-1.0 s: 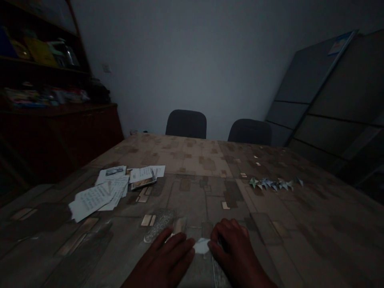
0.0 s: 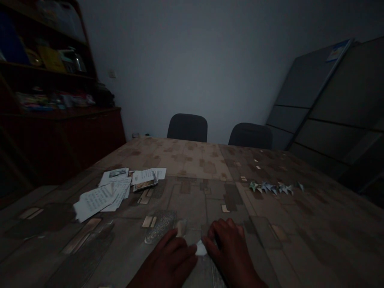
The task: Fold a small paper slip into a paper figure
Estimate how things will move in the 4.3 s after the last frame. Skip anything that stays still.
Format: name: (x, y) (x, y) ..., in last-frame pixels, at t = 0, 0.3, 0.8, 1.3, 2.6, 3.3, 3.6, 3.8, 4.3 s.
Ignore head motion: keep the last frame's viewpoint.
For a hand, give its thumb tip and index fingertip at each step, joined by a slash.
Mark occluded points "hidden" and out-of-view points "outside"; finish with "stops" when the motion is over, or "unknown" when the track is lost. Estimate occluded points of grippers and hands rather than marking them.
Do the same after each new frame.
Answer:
small white folded paper slip: (200, 249) (200, 250) (201, 248) (200, 247) (201, 249) (197, 233) (194, 238) (193, 242) (198, 245)
left hand: (192, 267)/(200, 263) (191, 262)/(195, 266) (194, 260)/(199, 259) (194, 257)/(202, 254) (190, 269)/(201, 267) (184, 244)/(184, 228) (196, 248)/(193, 241) (193, 239)/(188, 248) (197, 253)/(194, 252)
right hand: (208, 239)/(209, 243) (203, 241)/(209, 243) (203, 241)/(208, 242) (206, 242)/(209, 244) (212, 247)/(211, 245) (206, 237)/(213, 242) (199, 241)/(208, 248) (204, 246)/(207, 248) (203, 253)/(202, 248)

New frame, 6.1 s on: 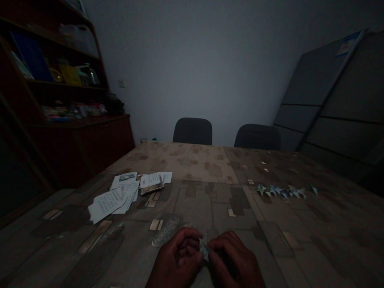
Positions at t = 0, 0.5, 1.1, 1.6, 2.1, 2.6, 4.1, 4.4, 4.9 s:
small white folded paper slip: (204, 251) (205, 254) (204, 250) (204, 254) (203, 253) (203, 252) (217, 257) stops
left hand: (205, 254)/(201, 242) (207, 249)/(199, 255) (207, 250)/(201, 244) unknown
right hand: (214, 253)/(208, 257) (213, 252)/(206, 253) (212, 255)/(208, 259) (213, 262)/(209, 264) (209, 257)/(210, 253) (208, 260)/(206, 260) (230, 246)/(223, 243) (222, 246)/(219, 241) (223, 243)/(221, 242)

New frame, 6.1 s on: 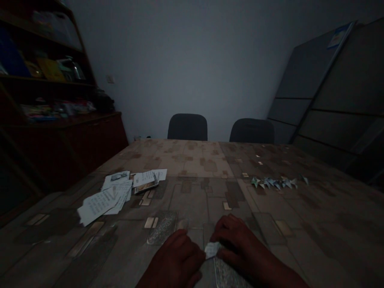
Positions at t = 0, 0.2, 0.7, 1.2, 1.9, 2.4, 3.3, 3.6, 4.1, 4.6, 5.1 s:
small white folded paper slip: (212, 250) (210, 249) (204, 246) (201, 241) (204, 250) (202, 252) (198, 251) (199, 253) (199, 253) (201, 251) (199, 249)
left hand: (196, 262)/(205, 260) (195, 257)/(204, 256) (200, 246)/(197, 261) (204, 247)/(201, 238) (199, 245)/(198, 242) (201, 251)/(198, 245) (202, 243)/(199, 244) (200, 243)/(199, 243) (199, 241)/(199, 241) (204, 251)/(202, 240) (203, 250)/(202, 240)
right hand: (223, 251)/(212, 247) (219, 248)/(211, 248) (211, 244)/(214, 255) (206, 240)/(212, 255) (208, 242)/(211, 264) (206, 242)/(210, 261) (208, 255)/(204, 255) (209, 253)/(205, 258) (208, 252)/(206, 258) (211, 250)/(209, 259) (209, 252)/(208, 258)

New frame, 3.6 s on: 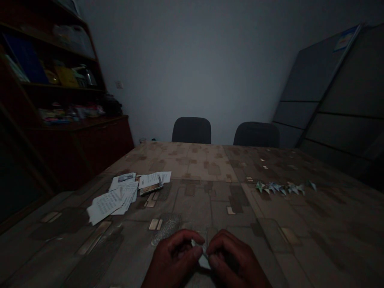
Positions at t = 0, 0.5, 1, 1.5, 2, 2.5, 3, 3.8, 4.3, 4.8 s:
small white folded paper slip: (202, 257) (203, 257) (204, 255) (203, 253) (203, 253) (208, 258) (211, 261) (211, 261) (212, 258) (214, 257)
left hand: (204, 247)/(203, 247) (203, 245)/(203, 245) (207, 255)/(205, 244) (207, 254)/(206, 244) (201, 255)/(203, 243) (204, 258)/(202, 258) (202, 264)/(204, 272) (203, 265)/(208, 267) (211, 269)/(210, 272) (211, 264)/(211, 267)
right hand: (212, 257)/(209, 262) (211, 256)/(209, 263) (215, 254)/(212, 264) (213, 257)/(212, 263) (207, 256)/(212, 255) (215, 254)/(209, 239) (216, 255)/(204, 244) (219, 253)/(216, 253) (221, 251)/(218, 254) (223, 248)/(220, 251)

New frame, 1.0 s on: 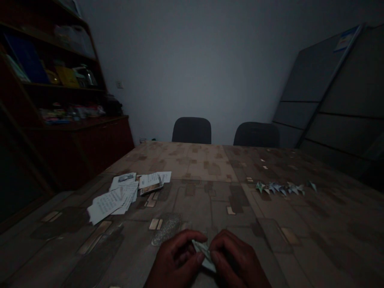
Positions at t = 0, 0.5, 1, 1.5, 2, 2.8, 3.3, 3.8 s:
small white folded paper slip: (204, 255) (202, 253) (203, 253) (208, 258) (211, 261) (211, 261) (212, 258) (213, 257)
left hand: (207, 255)/(205, 244) (207, 254)/(206, 244) (200, 255)/(202, 243) (203, 258)/(201, 258) (202, 263)/(204, 272) (203, 265)/(208, 267) (211, 269)/(210, 272) (211, 264)/(211, 267)
right hand: (215, 254)/(212, 264) (213, 257)/(212, 262) (207, 256)/(212, 255) (214, 253)/(209, 239) (216, 255)/(204, 244) (218, 253)/(215, 253) (221, 251)/(217, 254) (223, 248)/(220, 251)

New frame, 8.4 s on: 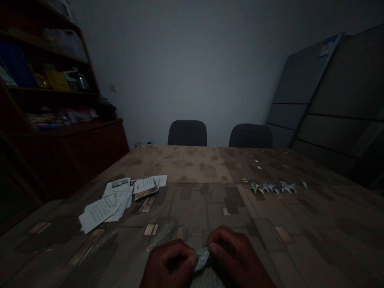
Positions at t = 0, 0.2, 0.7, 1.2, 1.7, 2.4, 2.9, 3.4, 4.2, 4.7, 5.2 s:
small white folded paper slip: (202, 258) (199, 257) (197, 247) (199, 253) (200, 258) (201, 256) (199, 257) (198, 257) (200, 258) (203, 253) (202, 257)
right hand: (212, 244)/(210, 255) (210, 244)/(207, 247) (208, 242)/(209, 250) (204, 253)/(208, 260) (205, 259)/(212, 265) (209, 249)/(208, 254) (206, 264)/(196, 264) (205, 262)/(199, 263) (204, 261)/(204, 268) (205, 257)/(210, 259) (205, 261)/(208, 261)

